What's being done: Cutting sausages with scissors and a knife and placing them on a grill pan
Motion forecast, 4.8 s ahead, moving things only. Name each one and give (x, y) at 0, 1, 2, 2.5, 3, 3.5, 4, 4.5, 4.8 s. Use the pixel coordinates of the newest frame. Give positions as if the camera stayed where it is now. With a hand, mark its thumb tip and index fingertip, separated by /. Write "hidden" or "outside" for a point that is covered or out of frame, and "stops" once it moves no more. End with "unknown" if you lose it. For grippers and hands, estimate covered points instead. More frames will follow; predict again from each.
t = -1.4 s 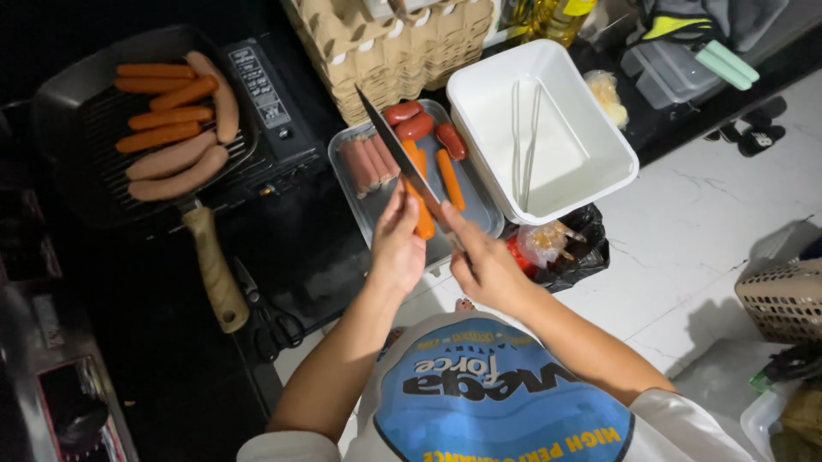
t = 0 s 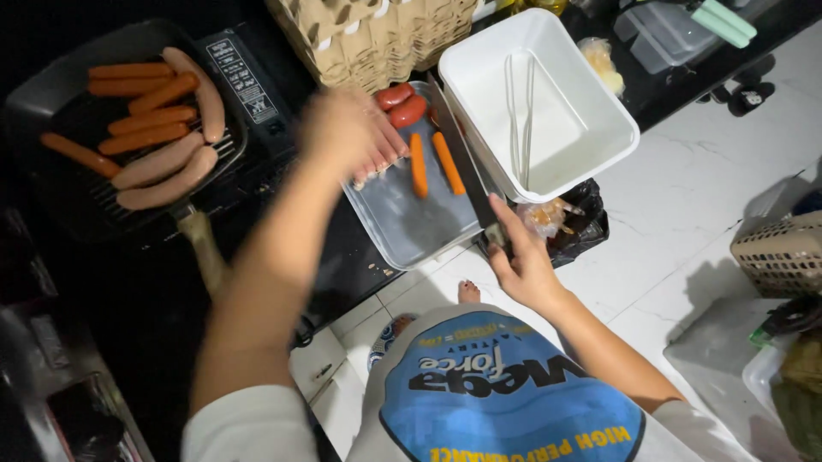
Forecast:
large kitchen knife: (465, 167) (476, 167) (490, 161) (512, 156) (509, 162) (492, 156) (479, 159) (466, 152) (453, 143)
orange sausage: (419, 164) (475, 205) (493, 192) (471, 162) (473, 168) (486, 199) (478, 195) (471, 184) (340, 166)
left hand: (351, 113)/(352, 100) (470, 212)/(457, 171) (482, 196)/(463, 162) (450, 177)/(451, 152) (467, 182)/(461, 159) (472, 201)/(465, 173) (469, 197)/(458, 170) (461, 178)/(440, 154) (351, 178)/(319, 163)
right hand: (498, 245)/(495, 198) (500, 233)/(497, 187) (517, 243)/(512, 193) (535, 245)/(538, 192) (539, 253)/(541, 203) (521, 239)/(520, 191) (512, 241)/(510, 192) (512, 237)/(502, 189) (503, 224)/(485, 180)

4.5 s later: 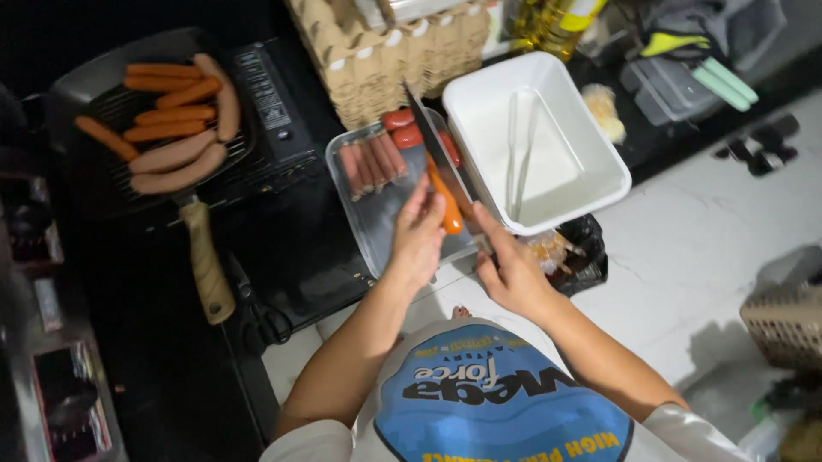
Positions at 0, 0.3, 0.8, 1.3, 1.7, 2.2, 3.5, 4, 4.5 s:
large kitchen knife: (446, 169) (432, 158) (417, 215) (423, 228) (481, 186) (524, 185) (456, 166) (448, 168) (470, 152)
orange sausage: (444, 199) (320, 165) (98, 155) (113, 174) stops
orange sausage: (441, 181) (441, 181) (441, 181) (441, 181) (441, 181) (462, 148) (457, 210) (451, 210) (411, 176)
left hand: (439, 194)/(426, 169) (334, 180)/(308, 163) (104, 149)/(94, 154) (113, 104)/(95, 104) (408, 182)/(408, 184) (464, 167)/(459, 160) (467, 226)/(452, 188) (457, 217)/(444, 186) (411, 189)/(396, 157)
right hand: (482, 254)/(475, 207) (474, 241)/(460, 196) (460, 264)/(443, 234) (443, 286)/(443, 246) (469, 251)/(493, 219) (505, 258)/(524, 230) (484, 244)/(485, 203) (480, 249)/(477, 210) (497, 240)/(498, 199)

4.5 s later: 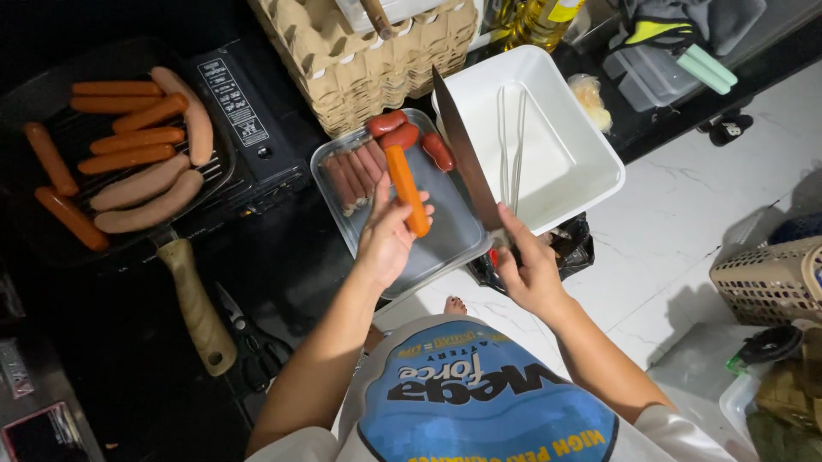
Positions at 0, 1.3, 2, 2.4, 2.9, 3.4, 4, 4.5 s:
large kitchen knife: (471, 163) (425, 169) (432, 181) (429, 245) (426, 245) (377, 252) stops
orange sausage: (407, 190) (427, 212) (365, 190) (102, 163) (142, 132) (132, 124) (131, 118) (118, 129)
orange sausage: (149, 114) (149, 114) (149, 114) (149, 114) (149, 114) (149, 114) (122, 102) (100, 115)
orange sausage: (116, 89) (116, 89) (116, 89) (116, 89) (116, 89) (116, 89) (126, 86) (91, 86)
left hand: (409, 204)/(388, 170) (427, 210)/(410, 179) (373, 198)/(349, 172) (91, 199)/(87, 148) (119, 168)/(128, 139) (119, 141)/(109, 101) (112, 97)/(114, 87) (91, 110)/(93, 91)
right hand: (504, 251)/(503, 209) (468, 251)/(458, 210) (472, 260)/(459, 219) (483, 263)/(455, 242) (454, 258)/(449, 234) (193, 138)/(178, 119) (159, 132)/(154, 107) (152, 141)/(138, 114)

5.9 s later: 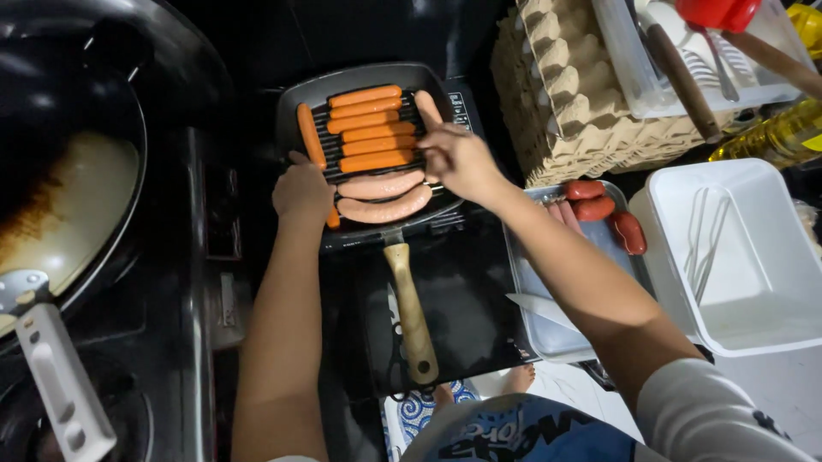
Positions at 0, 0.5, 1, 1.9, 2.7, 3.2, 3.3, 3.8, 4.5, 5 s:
large kitchen knife: (548, 312) (548, 312) (548, 312) (548, 312) (548, 312) (548, 312) (548, 312) (548, 312) (548, 312) (592, 330)
orange sausage: (331, 214) (325, 196) (317, 174) (315, 192) stops
left hand: (330, 183)/(292, 153) (312, 174)/(292, 145) (335, 181)/(301, 151) (405, 318)/(412, 311) (421, 328)/(430, 330) (381, 323)/(425, 329) (376, 324)/(420, 325) (446, 338)/(453, 342) (513, 327)/(512, 325) (535, 229)/(500, 227)
right hand: (427, 153)/(420, 149) (464, 253)/(458, 255) (453, 218)/(448, 228) (465, 218)/(474, 224) (476, 216)/(472, 223) (476, 216)/(470, 225) (477, 216)/(470, 225) (472, 238)/(468, 240) (706, 307)/(700, 296) (622, 355)/(625, 347)

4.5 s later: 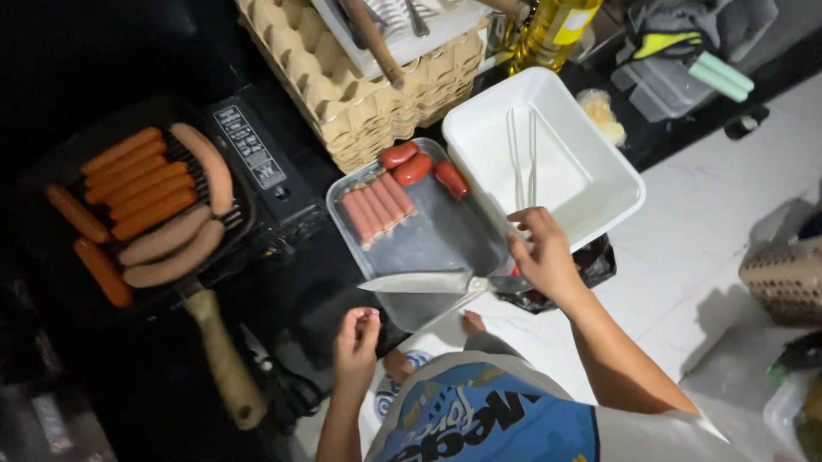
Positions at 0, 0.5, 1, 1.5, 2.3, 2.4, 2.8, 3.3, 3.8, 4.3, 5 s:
large kitchen knife: (446, 282) (453, 284) (463, 283) (486, 287) (472, 274) (449, 288) (317, 328) (309, 319) stops
black scissors: (272, 373) (272, 373) (272, 373) (272, 373) (272, 373) (272, 373) (272, 373) (292, 402) (499, 308) (505, 275) (507, 271)
pack of small pink sausages: (376, 208) (376, 208) (376, 208) (376, 208) (376, 208) (376, 208) (376, 208) (376, 208) (376, 208) (386, 207) (394, 207)
short red sausage: (412, 169) (412, 169) (412, 169) (424, 180) (430, 175) stops
left hand: (371, 316)/(374, 313) (375, 208)/(346, 219) (412, 182)/(398, 165) (424, 172)/(400, 146) (378, 240)/(374, 221) (354, 312)/(351, 299) outside/(294, 459) outside (376, 273)/(345, 267) (382, 222)/(356, 223) (380, 209)/(374, 194)
right hand: (510, 231)/(507, 221) (486, 296)/(484, 288) (502, 301)/(503, 292) (541, 328)/(538, 315) (523, 313)/(524, 300) (498, 322)/(494, 305) (359, 346)/(352, 335) (289, 417)/(289, 378) (522, 340)/(501, 307) (498, 317)/(514, 259) (495, 310)/(514, 257)

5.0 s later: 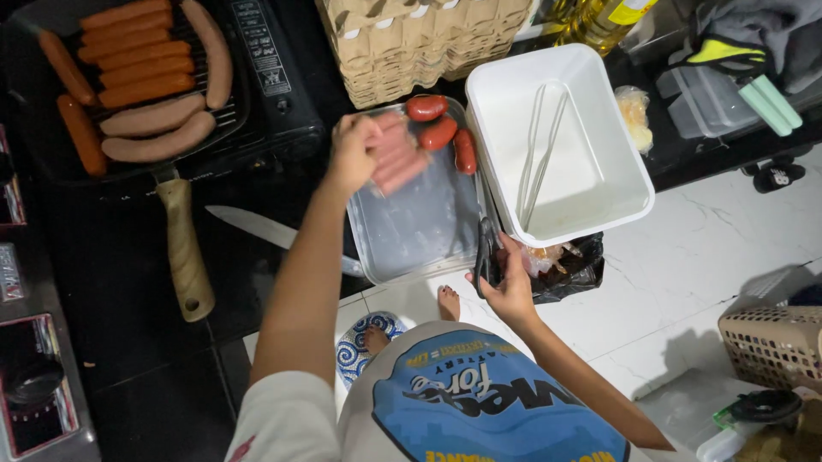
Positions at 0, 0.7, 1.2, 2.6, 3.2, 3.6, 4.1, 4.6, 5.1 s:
black scissors: (487, 244) (438, 243) (420, 226) (394, 205) (391, 204) stops
pack of small pink sausages: (394, 153) (383, 147) (379, 150) stops
left hand: (379, 151)/(377, 134) (378, 186)/(368, 184) (370, 192)/(368, 194) (373, 202)/(373, 202) (372, 209)/(371, 210) (369, 212)/(368, 215) (363, 217)/(363, 218) (335, 175)/(340, 188) (346, 172)/(349, 175)
right hand: (465, 279)/(499, 234) (448, 265)/(444, 243) (423, 241)/(421, 226) (413, 199)/(404, 231) (402, 197)/(399, 219) (395, 185)/(394, 219) (388, 191)/(388, 204) (385, 193)/(384, 196) (380, 208)/(383, 199)

